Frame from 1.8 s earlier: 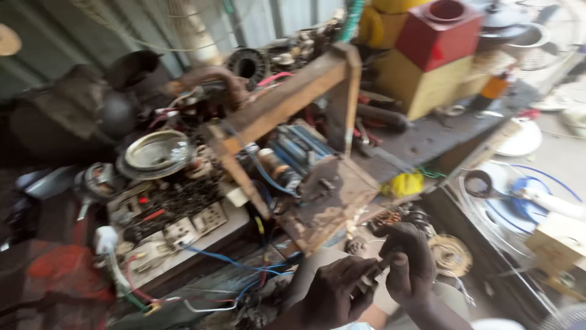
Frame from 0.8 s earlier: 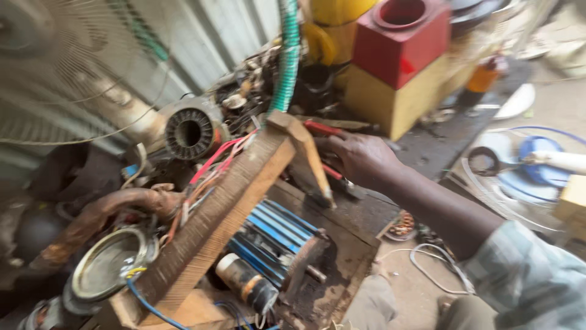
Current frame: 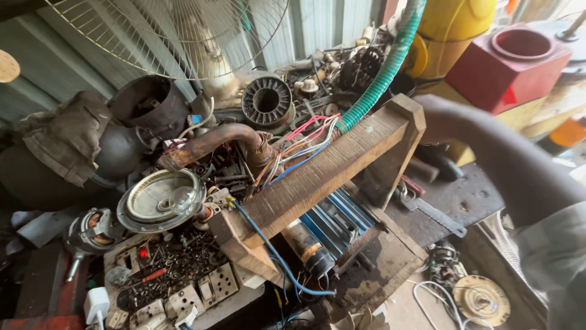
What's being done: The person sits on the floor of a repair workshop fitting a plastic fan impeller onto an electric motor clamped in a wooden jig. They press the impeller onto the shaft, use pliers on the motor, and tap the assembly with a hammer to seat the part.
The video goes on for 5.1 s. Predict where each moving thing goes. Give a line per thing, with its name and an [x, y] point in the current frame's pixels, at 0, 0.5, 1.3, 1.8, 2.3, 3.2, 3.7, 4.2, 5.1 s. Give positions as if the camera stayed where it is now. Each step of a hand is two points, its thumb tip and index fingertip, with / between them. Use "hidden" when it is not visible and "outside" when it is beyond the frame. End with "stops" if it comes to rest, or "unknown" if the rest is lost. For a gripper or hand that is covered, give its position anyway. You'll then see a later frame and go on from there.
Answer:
cream plastic fan impeller: [359, 323] outside outside outside outside outside outside outside outside
red-handled pliers: hidden [555, 239] [462, 319] [415, 211] [421, 222] stops
left hand: [344, 325]/[338, 312] outside outside/[384, 326] outside outside outside outside outside outside
right hand: [398, 135]/[392, 128] [557, 273]/[571, 246] outside [418, 226]/[423, 203] [437, 262]/[450, 240] outside outside outside outside

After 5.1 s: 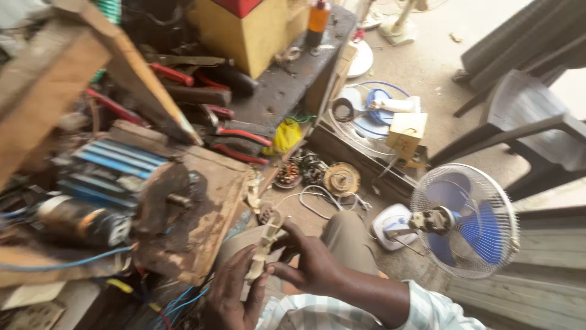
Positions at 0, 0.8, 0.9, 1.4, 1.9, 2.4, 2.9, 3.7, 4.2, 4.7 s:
cream plastic fan impeller: [264, 248] [271, 228] [275, 231] [250, 225] [250, 225] [249, 230] [288, 224] [289, 234] [286, 217] [284, 224]
pair of thin blue wires: [183, 301] [183, 301] [183, 301] [183, 301] [183, 301] [183, 301] [183, 301] [183, 301] [183, 301] [103, 325]
thick blue cable with yellow tape: [60, 263] [60, 263] [60, 263] [60, 263] [60, 263] [60, 263] [60, 263] outside outside outside
left hand: [266, 271]/[254, 245] [274, 246]/[262, 221] [271, 258]/[258, 231] [251, 257]/[232, 225] [245, 257]/[223, 227] [252, 275]/[231, 245] [163, 297]/[127, 285] [117, 260]/[138, 252] outside outside
right hand: [273, 273]/[278, 220] [277, 242]/[282, 208] [282, 241]/[296, 202] [260, 236]/[260, 217] [256, 243]/[244, 193] [264, 238]/[245, 195] [295, 255]/[304, 179] [291, 259]/[296, 190] [284, 237]/[283, 177] [287, 243]/[287, 179]

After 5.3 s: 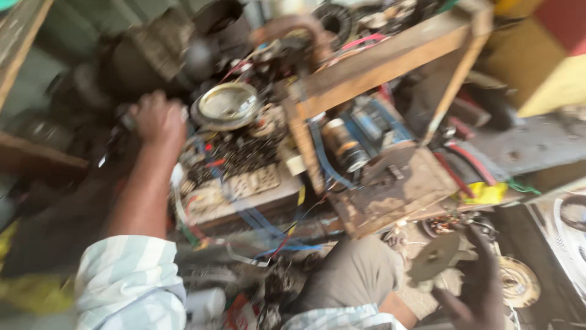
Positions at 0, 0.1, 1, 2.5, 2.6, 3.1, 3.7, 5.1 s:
cream plastic fan impeller: [437, 258] [434, 255] [436, 224] [407, 239] [408, 239] [393, 253] [392, 251] [409, 208]
pair of thin blue wires: [236, 206] [233, 202] [224, 205] stops
left hand: [179, 98]/[179, 99] [180, 105]/[178, 110] [336, 238]/[335, 225] [389, 248]/[394, 230] [391, 249]/[397, 230] [398, 235]/[399, 219] [379, 232]/[382, 226] [384, 223]/[384, 203]
right hand: [431, 286]/[470, 229] [428, 278]/[469, 226] [435, 248]/[456, 208] [418, 251]/[454, 237] [418, 250]/[453, 236] [406, 272]/[394, 263] [414, 286]/[411, 256] [420, 218]/[443, 203]

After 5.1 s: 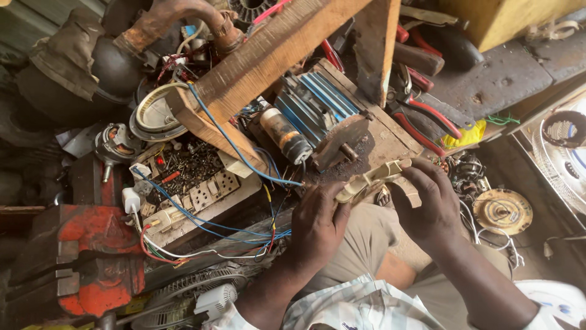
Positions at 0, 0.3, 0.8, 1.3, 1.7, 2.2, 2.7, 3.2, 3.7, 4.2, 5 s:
cream plastic fan impeller: [374, 180] [364, 187] [366, 194] [368, 199] [376, 218] [373, 215] [371, 220] [369, 220] [364, 215] [365, 183] [372, 162]
red-handled pliers: [418, 116] [418, 116] [416, 119] [479, 135] [414, 184] [394, 177] [399, 182] [394, 179] [431, 168] [418, 86] [430, 94]
left hand: [350, 202]/[345, 182] [353, 205]/[348, 181] [352, 208]/[350, 186] [352, 213]/[353, 194] [360, 231]/[365, 210] [355, 227]/[359, 211] [353, 229]/[353, 212] [352, 229]/[354, 214] [350, 224]/[349, 209] [351, 201]/[348, 178] [356, 186]/[349, 164]
right hand: [389, 186]/[407, 167] [390, 183]/[403, 169] [429, 158]/[412, 107] [480, 177]/[492, 168] [422, 232]/[436, 195] [412, 220]/[424, 190] [415, 225]/[413, 196] [427, 226]/[422, 192] [443, 203]/[449, 187] [422, 113]/[427, 86] [435, 129]/[439, 115]

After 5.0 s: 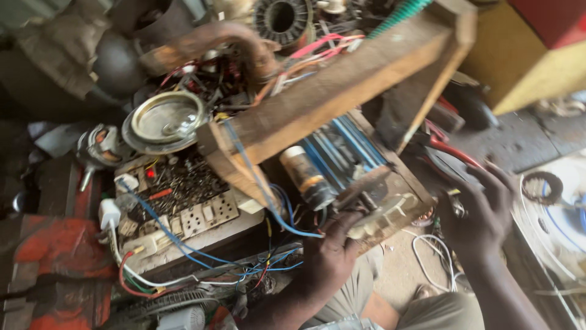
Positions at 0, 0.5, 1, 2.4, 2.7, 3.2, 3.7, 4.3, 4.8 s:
cream plastic fan impeller: [383, 217] [393, 216] [408, 215] [383, 232] [377, 224] [368, 225] [356, 222] [366, 222] [366, 212]
black-handled hammer: [472, 107] [472, 107] [472, 107] [472, 107] [472, 107] [467, 86] [453, 102] [556, 23] [452, 270]
left hand: [361, 238]/[359, 216] [368, 241]/[369, 215] [385, 250]/[378, 215] [362, 238]/[356, 216] [359, 241]/[356, 221] [349, 233]/[350, 214] [342, 226]/[342, 210] [345, 238]/[344, 219] [344, 238]/[345, 215]
right hand: [447, 192]/[455, 181] [394, 232]/[415, 216] [407, 234]/[431, 217] [428, 236]/[435, 223] [458, 151]/[472, 129] [447, 88]/[452, 91] [450, 121]/[477, 105] [556, 73]/outside [434, 291]/[424, 266]

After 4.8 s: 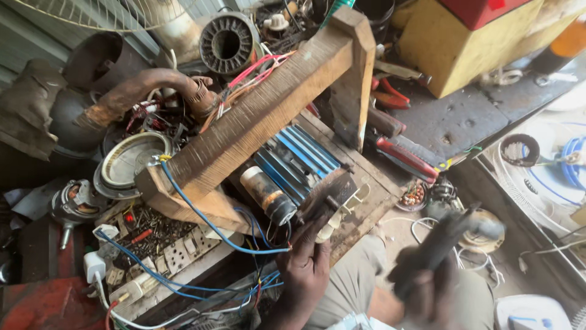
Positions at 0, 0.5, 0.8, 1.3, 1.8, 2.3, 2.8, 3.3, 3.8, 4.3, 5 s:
cream plastic fan impeller: [342, 211] [343, 211] [343, 209] [339, 210] [345, 207] [345, 205] [347, 204] [348, 206] [349, 207] [342, 213] [327, 211]
black-handled hammer: [435, 249] [408, 261] [398, 264] [368, 249] [400, 250] [394, 229] [409, 235] [444, 250] [436, 246] [479, 210] [439, 135]
left hand: [327, 240]/[322, 219] [327, 234]/[323, 216] [327, 230]/[323, 212] [324, 232]/[318, 213] [326, 232]/[319, 222] [327, 230]/[320, 228] [327, 231]/[320, 228] [331, 231]/[322, 218] [332, 232]/[323, 215] [325, 236]/[319, 230] [324, 225]/[315, 218]
right hand: [423, 273]/[412, 250] [384, 270]/[393, 242] [381, 279]/[394, 253] [355, 274]/[371, 262] [376, 263]/[377, 268] [385, 261]/[400, 235] [394, 262]/[406, 234] [408, 272]/[410, 259] [408, 270]/[416, 248] [449, 240]/[481, 207] [474, 129]/[475, 109]

